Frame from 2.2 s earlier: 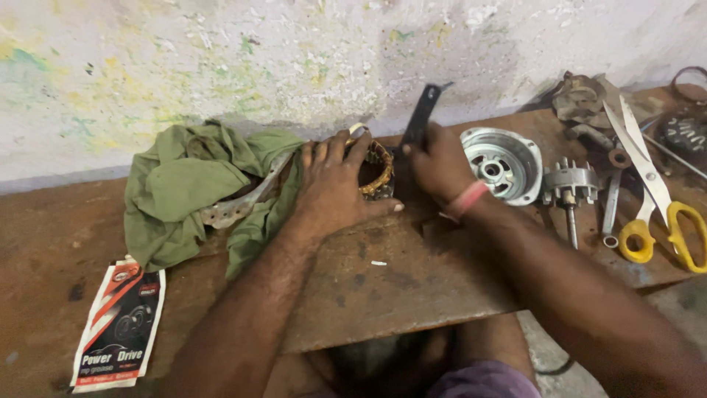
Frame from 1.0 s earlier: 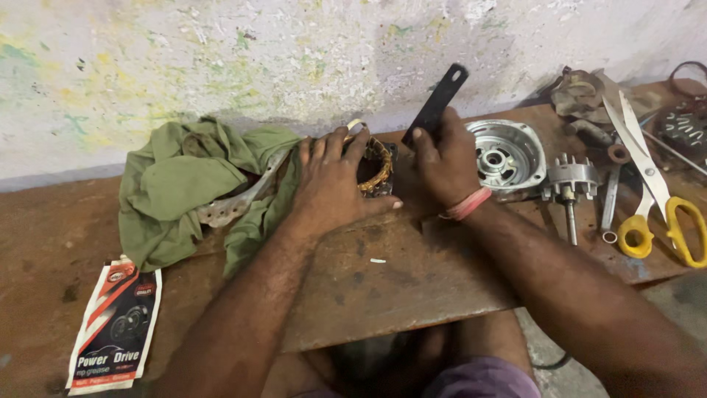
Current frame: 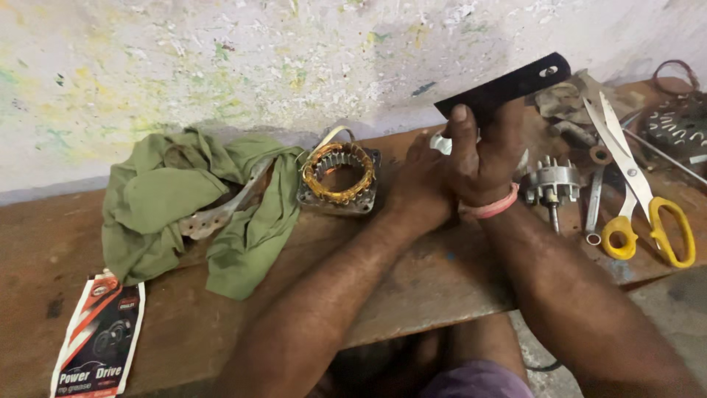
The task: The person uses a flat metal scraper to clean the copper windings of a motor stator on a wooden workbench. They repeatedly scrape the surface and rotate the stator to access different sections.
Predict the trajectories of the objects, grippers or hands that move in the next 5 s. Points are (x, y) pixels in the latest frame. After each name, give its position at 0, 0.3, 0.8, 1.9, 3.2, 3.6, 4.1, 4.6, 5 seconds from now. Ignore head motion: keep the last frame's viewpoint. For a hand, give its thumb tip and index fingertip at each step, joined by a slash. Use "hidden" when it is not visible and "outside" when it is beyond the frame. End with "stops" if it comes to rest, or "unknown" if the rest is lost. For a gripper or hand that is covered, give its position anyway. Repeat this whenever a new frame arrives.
flat black metal scraper: (503, 87) (503, 82) (499, 85) (498, 81) (393, 122) (397, 119) (400, 118) (397, 123) (400, 114)
silver motor end cover: (477, 161) (481, 159) (481, 161) (523, 134) stops
left hand: (472, 177)/(476, 135) (461, 188)/(461, 133) (461, 191)/(468, 152) (468, 114)/(486, 132) (320, 163)/(323, 138) stops
right hand: (466, 111)/(494, 71) (464, 108)/(490, 74) (465, 109)/(498, 67) (460, 99)/(477, 78) (390, 151)/(395, 139) (390, 145)/(393, 135) (390, 145)/(395, 134) (387, 150)/(392, 138) (394, 144)/(400, 132)

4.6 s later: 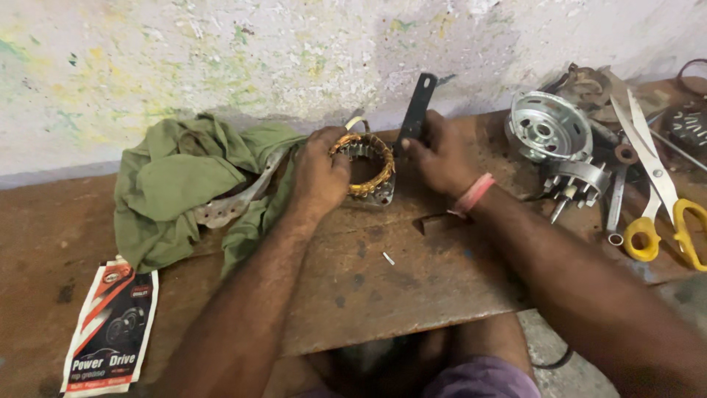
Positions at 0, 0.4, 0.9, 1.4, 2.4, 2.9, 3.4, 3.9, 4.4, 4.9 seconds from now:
flat black metal scraper: (415, 114) (419, 105) (422, 120) (419, 107) (417, 113) (503, 82) (458, 112) (462, 101) (456, 112) (435, 124)
silver motor end cover: (549, 128) (549, 128) (549, 128) (549, 128) (549, 128) (560, 129) (531, 129) (527, 130) (534, 131) (533, 131)
right hand: (404, 142)/(409, 129) (411, 136)/(418, 123) (407, 143)/(411, 126) (408, 137)/(414, 124) (408, 141)/(413, 126) (494, 110)/(501, 97) (468, 131)/(472, 119) (470, 124)/(474, 111) (466, 122)/(472, 111) (447, 129)/(456, 126)

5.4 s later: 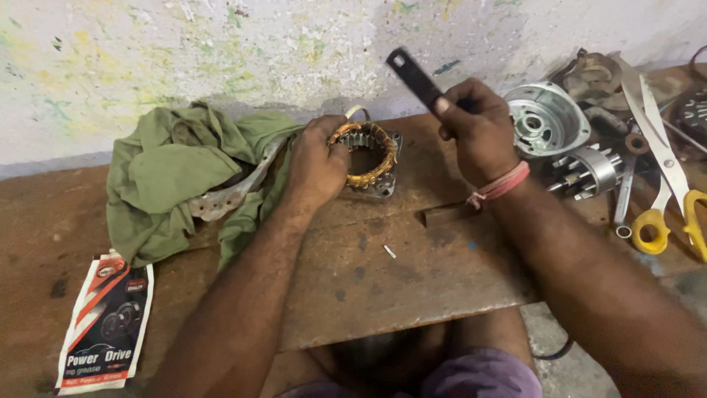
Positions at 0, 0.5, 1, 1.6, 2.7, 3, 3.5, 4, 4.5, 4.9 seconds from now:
flat black metal scraper: (423, 86) (449, 104) (427, 96) (427, 96) (425, 108) (423, 112) (425, 111) (426, 108) (422, 121) (426, 110)
right hand: (439, 103)/(446, 106) (421, 125)/(420, 122) (405, 129)/(408, 126) (407, 133)/(409, 132) (402, 137)/(401, 133) (400, 142)/(401, 139) (403, 144)/(404, 143) stops

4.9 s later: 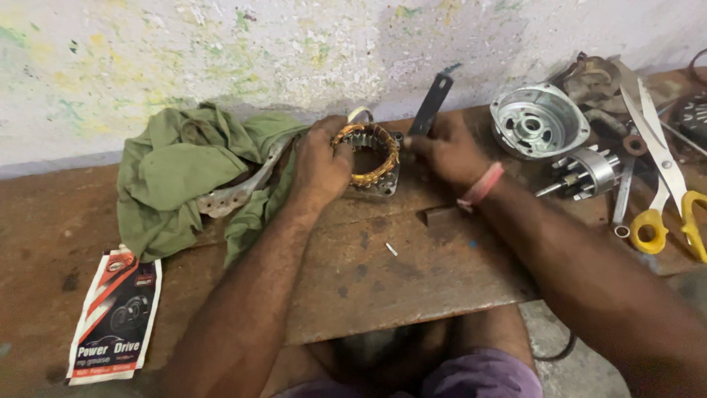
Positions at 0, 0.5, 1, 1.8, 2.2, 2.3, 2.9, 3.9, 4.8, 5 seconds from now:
flat black metal scraper: (428, 112) (448, 98) (434, 108) (424, 107) (423, 112) (423, 120) (428, 113) (429, 118) (445, 108) (442, 111)
left hand: (343, 143)/(342, 116) (408, 184)/(379, 163) (361, 190)/(360, 162) (378, 185)/(367, 161) (376, 187)/(365, 161) (377, 186)/(367, 161) (377, 186)/(366, 162) (380, 185)/(366, 160) (379, 189)/(373, 157) (379, 198)/(380, 162)
right hand: (406, 144)/(408, 142) (425, 118)/(422, 130) (415, 129)/(412, 130) (406, 144)/(406, 141) (402, 143)/(404, 146) (401, 143)/(402, 146) (402, 145)/(401, 150) (402, 149)/(400, 154) (426, 128)/(424, 136) (420, 135)/(419, 138)

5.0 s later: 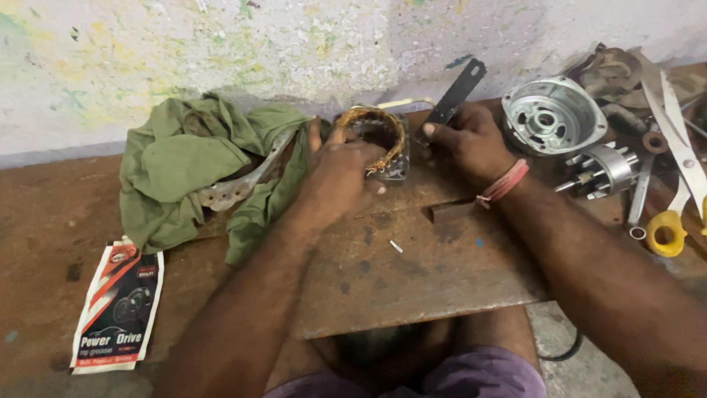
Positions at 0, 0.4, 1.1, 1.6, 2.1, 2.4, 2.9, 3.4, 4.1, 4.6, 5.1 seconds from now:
flat black metal scraper: (450, 102) (440, 95) (434, 106) (433, 105) (478, 78) (477, 104) (425, 164) (402, 175) (458, 103) (389, 133) (391, 161)
copper-wound motor stator: (371, 142) (370, 143) (373, 142) (371, 142) (374, 131) (384, 130) (380, 140) stops
left hand: (383, 191)/(384, 154) (395, 199)/(377, 157) (396, 198)/(379, 158) (395, 198)/(379, 157) (401, 165)/(379, 137) (394, 153)/(389, 137) (394, 184)/(388, 154) (389, 182)/(385, 157) (403, 180)/(391, 164) (399, 182)/(389, 169) (391, 178)/(391, 160)
right hand: (426, 126)/(425, 129) (417, 124)/(417, 122) (414, 135)/(414, 138) (413, 138)/(415, 140) (448, 113)/(447, 108) (445, 111)/(442, 102) (416, 164)/(404, 145) (391, 182)/(380, 144) (434, 105)/(425, 91) (393, 141)/(373, 117) (397, 154)/(372, 127)

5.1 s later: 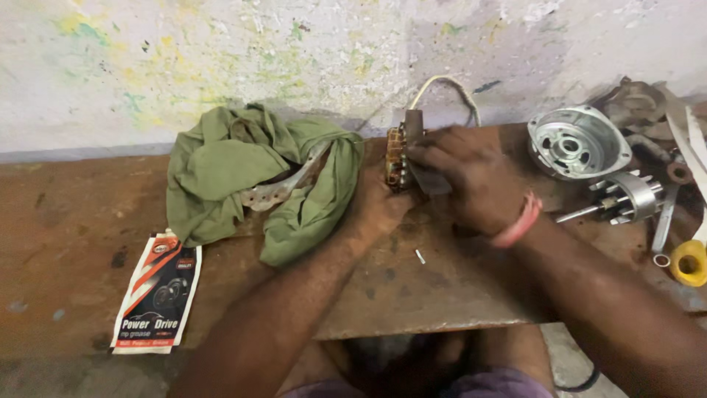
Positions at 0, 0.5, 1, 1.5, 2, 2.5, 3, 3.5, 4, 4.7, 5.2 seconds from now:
flat black metal scraper: (429, 175) (430, 154) (431, 144) (436, 170) (431, 128) (497, 121) (460, 167) (459, 161) (446, 183) (445, 171) (442, 168)
left hand: (425, 191)/(425, 174) (433, 196)/(421, 182) (434, 195)/(422, 175) (433, 197)/(429, 177) (436, 196)/(428, 175) (415, 171)/(395, 145) (415, 162)/(417, 152) (392, 144)/(375, 128) (426, 195)/(421, 173) (433, 197)/(423, 168) (436, 198)/(426, 168)
right hand: (434, 168)/(414, 141) (435, 163)/(417, 133) (429, 149)/(413, 127) (433, 165)/(414, 136) (435, 132)/(425, 115) (472, 137)/(472, 128) (445, 181)/(446, 162) (445, 157)/(441, 142) (441, 192)/(425, 148) (435, 173)/(426, 145) (437, 172)/(423, 145)

